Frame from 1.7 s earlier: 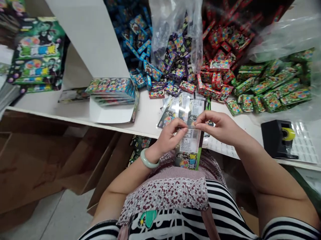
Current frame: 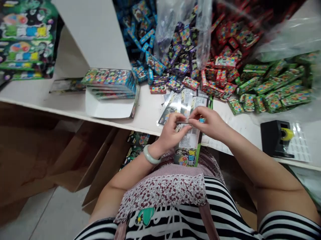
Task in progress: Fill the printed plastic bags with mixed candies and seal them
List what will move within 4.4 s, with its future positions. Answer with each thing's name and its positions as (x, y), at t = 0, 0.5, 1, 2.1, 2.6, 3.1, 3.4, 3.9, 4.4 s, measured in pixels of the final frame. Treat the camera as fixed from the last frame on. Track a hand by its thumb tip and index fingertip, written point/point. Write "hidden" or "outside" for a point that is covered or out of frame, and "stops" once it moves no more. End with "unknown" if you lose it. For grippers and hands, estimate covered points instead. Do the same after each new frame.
printed plastic candy bag: (188, 145) (178, 137) (179, 116) (180, 117) (181, 118) (183, 118) (177, 116) stops
green candy box: (260, 103) (260, 103) (265, 99) (210, 108) (205, 117) (205, 118) hidden hidden hidden
red candy box: hidden hidden hidden hidden hidden hidden (230, 89) (229, 89) (201, 103)
left hand: (190, 127)/(185, 121) (171, 112)/(170, 111) (166, 107)/(159, 106) (180, 127)/(183, 105) (180, 129)/(181, 103) (183, 131)/(181, 105) (180, 129)/(177, 104) (179, 129)/(175, 103) (177, 130)/(172, 104)
right hand: (187, 121)/(191, 120) (224, 109)/(221, 106) (258, 103)/(266, 101) (209, 118)/(209, 101) (204, 126)/(202, 106) (195, 125)/(192, 106) (224, 92)/(227, 86) (224, 92)/(233, 83) (204, 105)/(205, 90)

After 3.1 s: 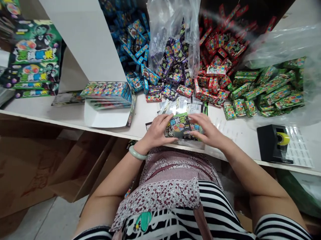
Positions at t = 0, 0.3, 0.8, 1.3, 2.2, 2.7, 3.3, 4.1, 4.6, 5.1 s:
printed plastic candy bag: (177, 127) (171, 124) (171, 125) (169, 125) (161, 121) (153, 122) (150, 122) (165, 125) (156, 122) (145, 121)
red candy box: hidden (223, 95) (222, 95) (194, 111) hidden hidden hidden hidden hidden hidden
purple candy box: (170, 93) (170, 93) (170, 93) (170, 93) (170, 93) (170, 93) (165, 95) (179, 120) hidden hidden
left hand: (177, 139)/(174, 114) (174, 136)/(171, 112) (173, 136)/(169, 112) (172, 138)/(166, 113) (166, 135)/(158, 110) (159, 135)/(146, 110) (155, 136)/(142, 111) (166, 141)/(161, 114) (162, 137)/(151, 111) (151, 138)/(134, 110)
right hand: (188, 133)/(184, 115) (218, 99)/(221, 93) (218, 98)/(226, 89) (196, 113)/(197, 99) (178, 98)/(176, 101) (174, 95)/(174, 95) (166, 107)/(160, 94) (178, 138)/(167, 113) (167, 106)/(163, 101) (147, 81)/(152, 79)

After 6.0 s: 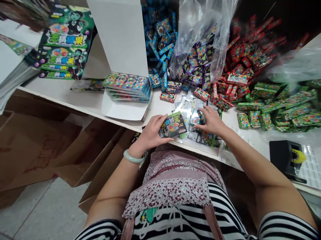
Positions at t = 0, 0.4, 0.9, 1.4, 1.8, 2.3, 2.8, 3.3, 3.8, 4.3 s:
printed plastic candy bag: (172, 126) (174, 128) (179, 135) (180, 130) (191, 142) (192, 147) (192, 148) (191, 149) stops
blue candy box: (202, 118) (202, 119) (197, 133) (194, 127) hidden hidden hidden hidden hidden hidden
left hand: (173, 140)/(169, 114) (175, 142)/(173, 116) (179, 151)/(179, 122) (182, 147)/(177, 120) (190, 134)/(187, 120) (189, 128)/(187, 127) (193, 127)/(188, 127) (192, 132)/(188, 131) (190, 135)/(187, 135) (191, 127)/(188, 126)
right hand: (197, 124)/(198, 110) (202, 129)/(202, 113) (199, 144)/(193, 125) (192, 142)/(191, 120) (203, 129)/(208, 117) (203, 129)/(203, 128) (199, 128)/(202, 128) (197, 133)/(199, 133) (199, 138)/(197, 137) (197, 129)/(199, 128)

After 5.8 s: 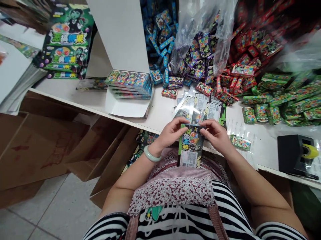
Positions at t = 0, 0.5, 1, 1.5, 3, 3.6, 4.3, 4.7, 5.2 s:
printed plastic candy bag: (191, 146) (197, 145) (198, 145) (199, 145) (188, 140) (129, 78) stops
printed plastic candy bag: hidden hidden hidden hidden hidden (212, 119) (210, 122) (211, 115) (194, 115)
left hand: (188, 129)/(188, 122) (189, 125)/(188, 123) (190, 124)/(188, 122) (195, 125)/(190, 123) (175, 145)/(181, 139) (124, 91)/(128, 78) (202, 131)/(202, 114) (196, 111)/(201, 106) (186, 111)/(190, 104)
right hand: (200, 129)/(200, 126) (222, 125)/(217, 122) (243, 124)/(240, 122) (247, 123)/(248, 124) (199, 122)/(201, 122) (206, 125)/(206, 128) (208, 108)/(210, 103) (218, 111)/(216, 109) (210, 107)/(209, 100)

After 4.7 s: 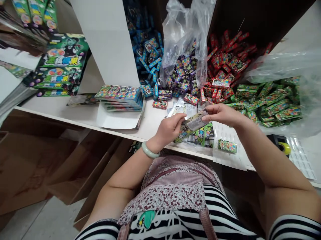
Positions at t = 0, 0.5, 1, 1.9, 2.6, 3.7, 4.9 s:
printed plastic candy bag: (195, 123) (181, 124) (189, 123) (188, 154) (185, 152) (186, 154) (189, 153)
left hand: (182, 120)/(186, 116) (173, 121)/(177, 115) (182, 133)/(184, 128) (182, 135)/(181, 135) (185, 131)/(182, 130) (184, 138)/(183, 137) (187, 134)/(185, 134)
right hand: (199, 119)/(199, 117) (192, 116)/(192, 110) (190, 129)/(194, 129) (198, 138)/(197, 137) (189, 132)/(194, 131) (194, 140)/(192, 138) (200, 135)/(204, 135)

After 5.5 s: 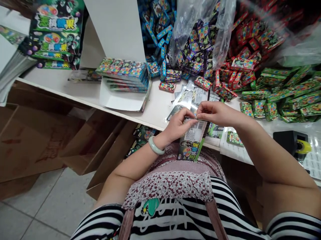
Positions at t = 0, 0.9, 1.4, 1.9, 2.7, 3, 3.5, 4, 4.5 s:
printed plastic candy bag: (193, 139) (184, 114) (185, 116) (185, 116) (189, 116) (187, 117) (191, 124) (193, 124) (187, 117)
green candy box: (271, 111) (275, 109) (250, 111) (211, 122) (224, 117) (218, 116) (217, 126) hidden hidden
left hand: (197, 121)/(193, 118) (173, 108)/(165, 102) (172, 113)/(165, 102) (203, 120)/(201, 116) (186, 128)/(193, 107) (185, 128)/(190, 104) (187, 135)/(193, 111) (188, 134)/(191, 110) (186, 130)/(185, 104)
right hand: (194, 118)/(199, 118) (265, 113)/(276, 107) (246, 111)/(241, 108) (209, 116)/(205, 112) (219, 124)/(221, 105) (213, 125)/(212, 106) (207, 136)/(206, 112) (203, 130)/(197, 117) (229, 97)/(233, 94)

